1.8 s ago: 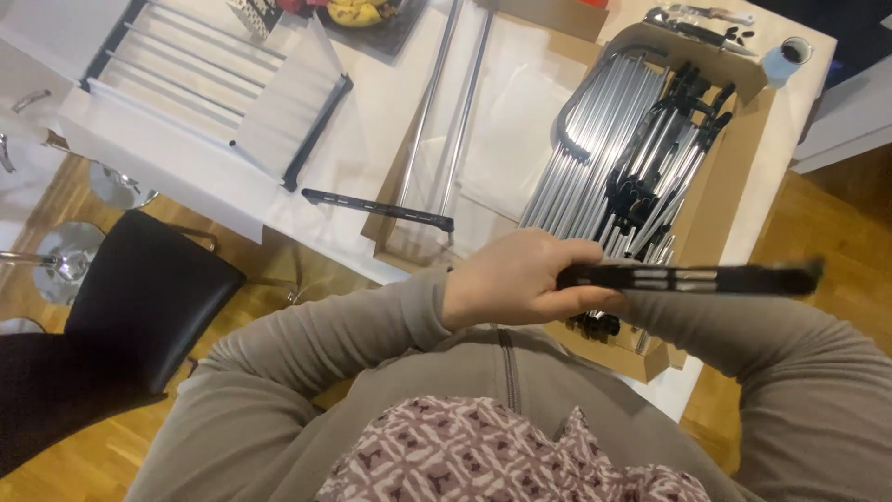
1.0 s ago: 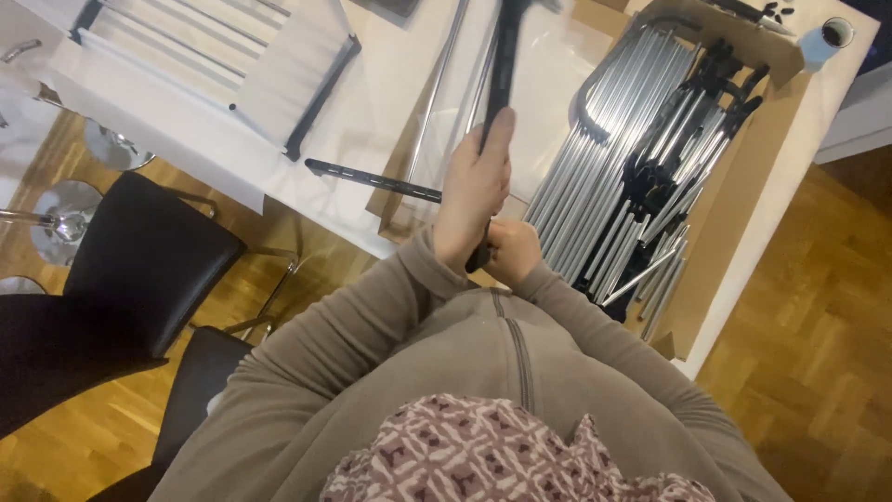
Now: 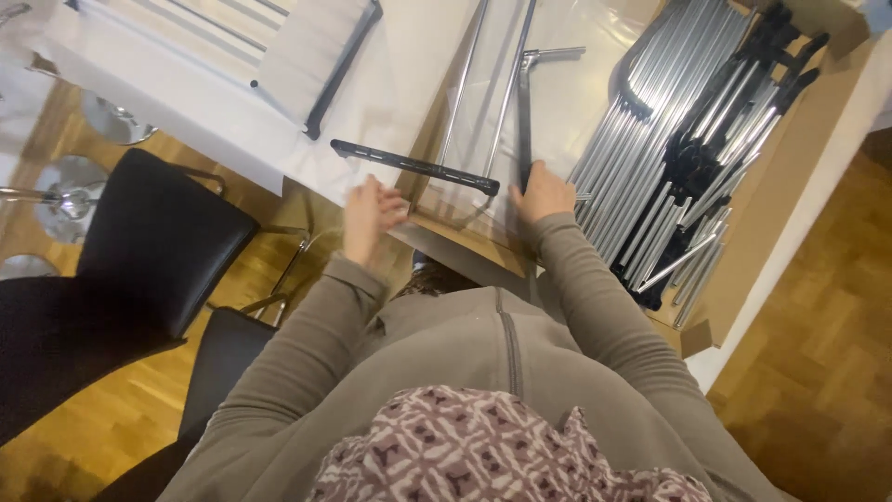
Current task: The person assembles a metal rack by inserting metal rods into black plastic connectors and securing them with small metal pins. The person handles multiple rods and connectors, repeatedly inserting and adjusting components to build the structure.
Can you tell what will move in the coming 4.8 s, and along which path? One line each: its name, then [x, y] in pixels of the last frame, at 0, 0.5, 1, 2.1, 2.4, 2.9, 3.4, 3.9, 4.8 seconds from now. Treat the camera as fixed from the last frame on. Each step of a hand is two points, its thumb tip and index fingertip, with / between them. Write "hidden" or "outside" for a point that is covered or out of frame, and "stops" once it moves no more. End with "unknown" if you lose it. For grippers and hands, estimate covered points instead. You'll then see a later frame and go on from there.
black connector with long metal rods attached: [415, 166] [402, 157] [463, 160] [447, 151] [465, 142] [466, 111] [540, 134] [739, 137] [767, 145]
left hand: [369, 174]/[385, 188] [364, 141]/[375, 156] [455, 143]/[453, 137] [413, 171]/[414, 173] [420, 187]/[421, 185] [394, 115]/[373, 59] outside outside [690, 17]/[671, 18]
right hand: [511, 188]/[534, 176] [497, 86]/[501, 96] [586, 172]/[590, 181] [566, 116]/[573, 111] [562, 64]/[572, 61] outside [528, 31]/[537, 18] [537, 86]/[562, 50] [626, 213]/[623, 213]

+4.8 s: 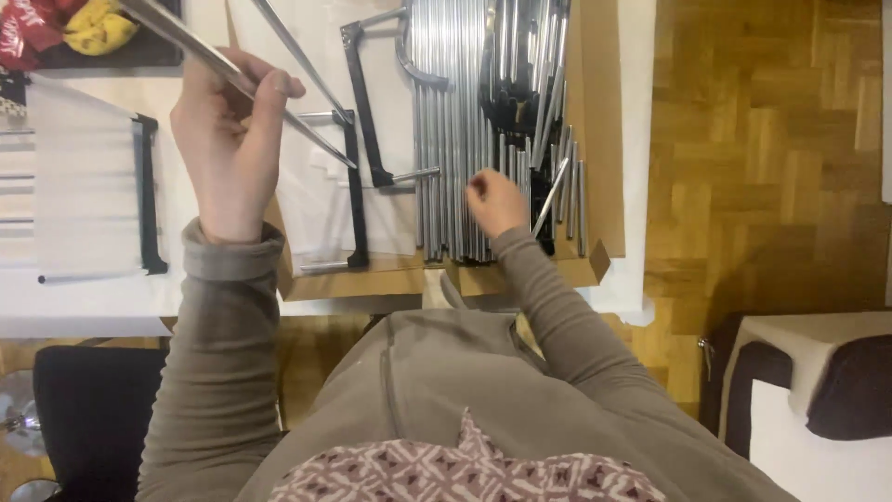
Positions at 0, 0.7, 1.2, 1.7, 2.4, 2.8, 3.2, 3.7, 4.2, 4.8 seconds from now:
black connector with long metal rods attached: [355, 188] [305, 220] [279, 236] [279, 228] [305, 272] [287, 248] [342, 188] [366, 178] [339, 171] [335, 166]
long silver metal rod: hidden [492, 126] [452, 246] [359, 248] [313, 187] [251, 214] [107, 269] [121, 211] [28, 205] [160, 200]
right hand: [468, 189]/[468, 189] [543, 212]/[553, 200] [514, 263]/[488, 237] [396, 280]/[387, 262] [191, 268]/[160, 279] [86, 257]/[64, 215] [57, 189]/[84, 195] [27, 134]/[166, 153] outside/[101, 229] [150, 191]/[232, 210]

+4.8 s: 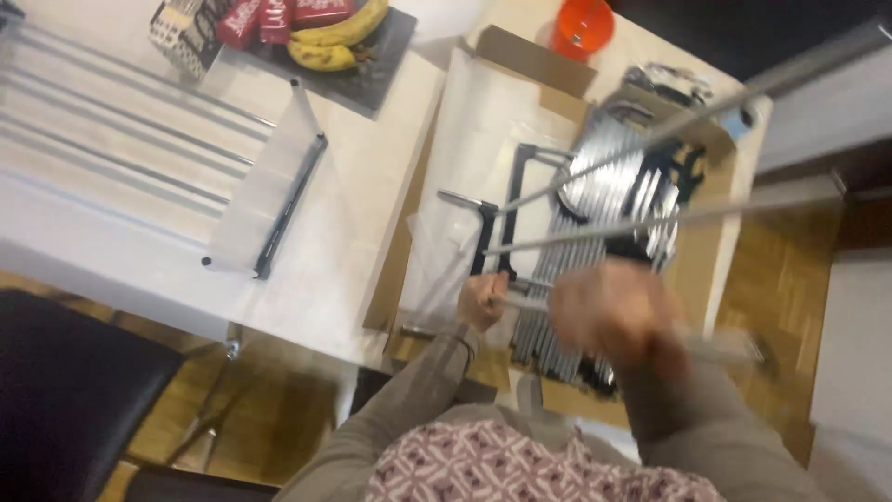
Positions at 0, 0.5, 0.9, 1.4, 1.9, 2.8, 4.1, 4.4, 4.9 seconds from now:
black connector with long metal rods attached: [481, 254] [491, 266] [502, 283] [499, 279] [508, 280] [489, 281] [484, 283] [487, 275] [482, 293]
long silver metal rod: [571, 312] [616, 291] [671, 309] [601, 285] [630, 290] [622, 337] [625, 327] stops
long silver metal rod: hidden hidden hidden hidden [601, 247] [638, 431] [623, 346] [629, 330] outside
left hand: [505, 280]/[501, 287] [519, 290]/[503, 285] [512, 300]/[496, 290] [499, 294]/[489, 293] [513, 299]/[505, 293] [510, 308]/[500, 302] [464, 329]/[467, 318] [481, 341]/[474, 336] [470, 343]/[459, 346]
right hand: [665, 337]/[638, 347] [623, 297]/[626, 289] [573, 289]/[581, 293] [568, 281]/[582, 279] [582, 273]/[588, 278] [541, 377]/[535, 378] [496, 328]/[508, 350] [487, 340]/[501, 350] outside

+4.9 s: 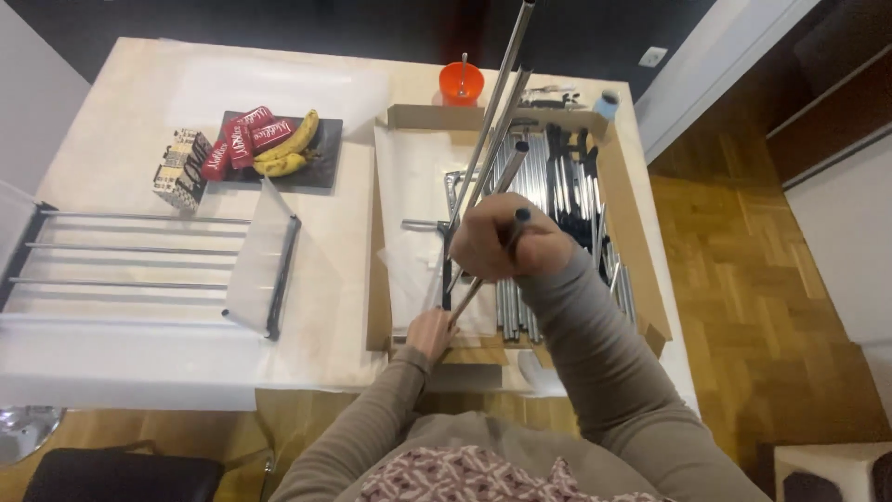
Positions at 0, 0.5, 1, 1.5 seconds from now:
long silver metal rod: [484, 275] [463, 261] [470, 283] [433, 275]
left hand: [453, 326]/[445, 333] [446, 339]/[436, 325] [444, 343]/[434, 334] [483, 341]/[448, 314]
right hand: [523, 252]/[503, 269] [519, 209]/[523, 237] [563, 244]/[548, 269] [490, 238]/[510, 260]

